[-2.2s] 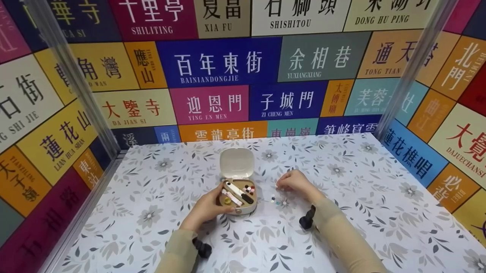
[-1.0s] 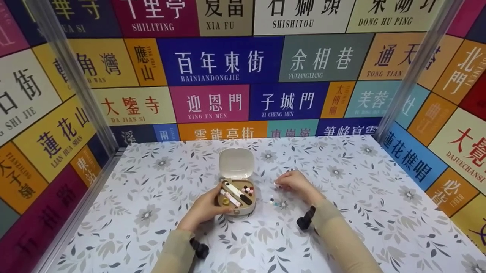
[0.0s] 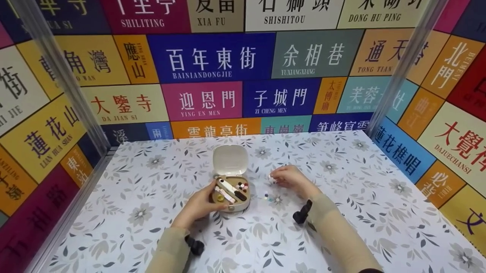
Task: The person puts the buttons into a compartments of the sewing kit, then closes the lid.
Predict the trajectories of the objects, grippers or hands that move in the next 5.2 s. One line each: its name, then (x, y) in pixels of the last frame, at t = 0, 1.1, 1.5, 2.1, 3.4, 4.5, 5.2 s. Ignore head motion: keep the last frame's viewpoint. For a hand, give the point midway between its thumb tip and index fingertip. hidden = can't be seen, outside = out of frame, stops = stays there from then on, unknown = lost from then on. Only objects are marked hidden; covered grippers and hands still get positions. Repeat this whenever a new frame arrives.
small white button: (273, 180) (272, 177) (268, 176) (266, 174) (252, 179) (243, 181) (243, 180)
right hand: (275, 172) (271, 169) (269, 168) (266, 166) (254, 172) (249, 176) (249, 177)

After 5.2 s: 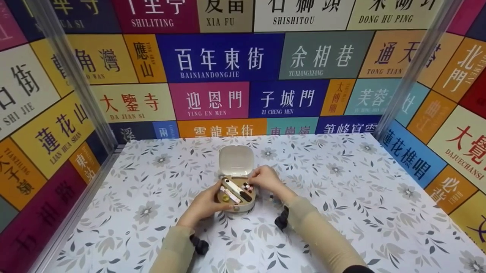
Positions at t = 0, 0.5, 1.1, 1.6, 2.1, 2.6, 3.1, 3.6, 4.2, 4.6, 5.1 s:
small pale button: hidden hidden hidden hidden hidden (272, 195) (274, 194) (277, 192) (278, 188) stops
right hand: (254, 178) (254, 177) (267, 174) (277, 181) (277, 189) (278, 191) (280, 191) (281, 186) (282, 182) stops

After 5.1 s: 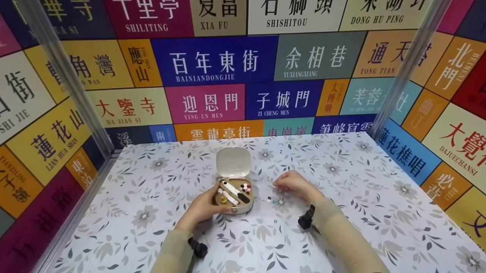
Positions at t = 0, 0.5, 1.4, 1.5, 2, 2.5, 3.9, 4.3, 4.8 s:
small pale button: (276, 187) (277, 184) (274, 181) (273, 181) (267, 180) (264, 179) (249, 181) (246, 182) (242, 184)
right hand: (279, 182) (278, 177) (273, 173) (272, 174) (268, 173) (263, 174) (253, 176) (249, 178) (246, 179)

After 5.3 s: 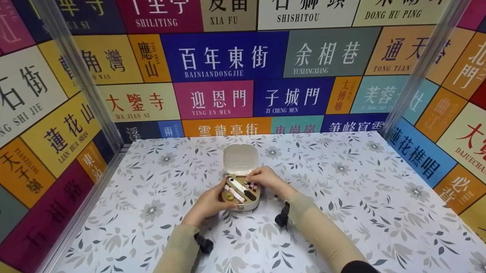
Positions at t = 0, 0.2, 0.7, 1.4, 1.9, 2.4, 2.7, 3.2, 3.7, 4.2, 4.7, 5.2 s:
right hand: (251, 176) (250, 176) (250, 176) (251, 175) (270, 175) (282, 185) (284, 190) (286, 196) (286, 197) (287, 198) (286, 196) (287, 192)

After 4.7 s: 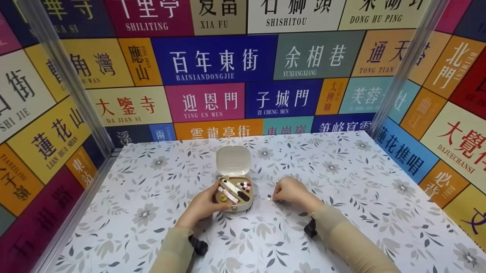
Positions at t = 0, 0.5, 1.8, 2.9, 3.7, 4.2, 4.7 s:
small teal button: (273, 199) (274, 196) (272, 185) (264, 179) (260, 177) (256, 179) (253, 178)
right hand: (279, 195) (279, 192) (277, 181) (268, 176) (264, 174) (261, 175) (258, 174)

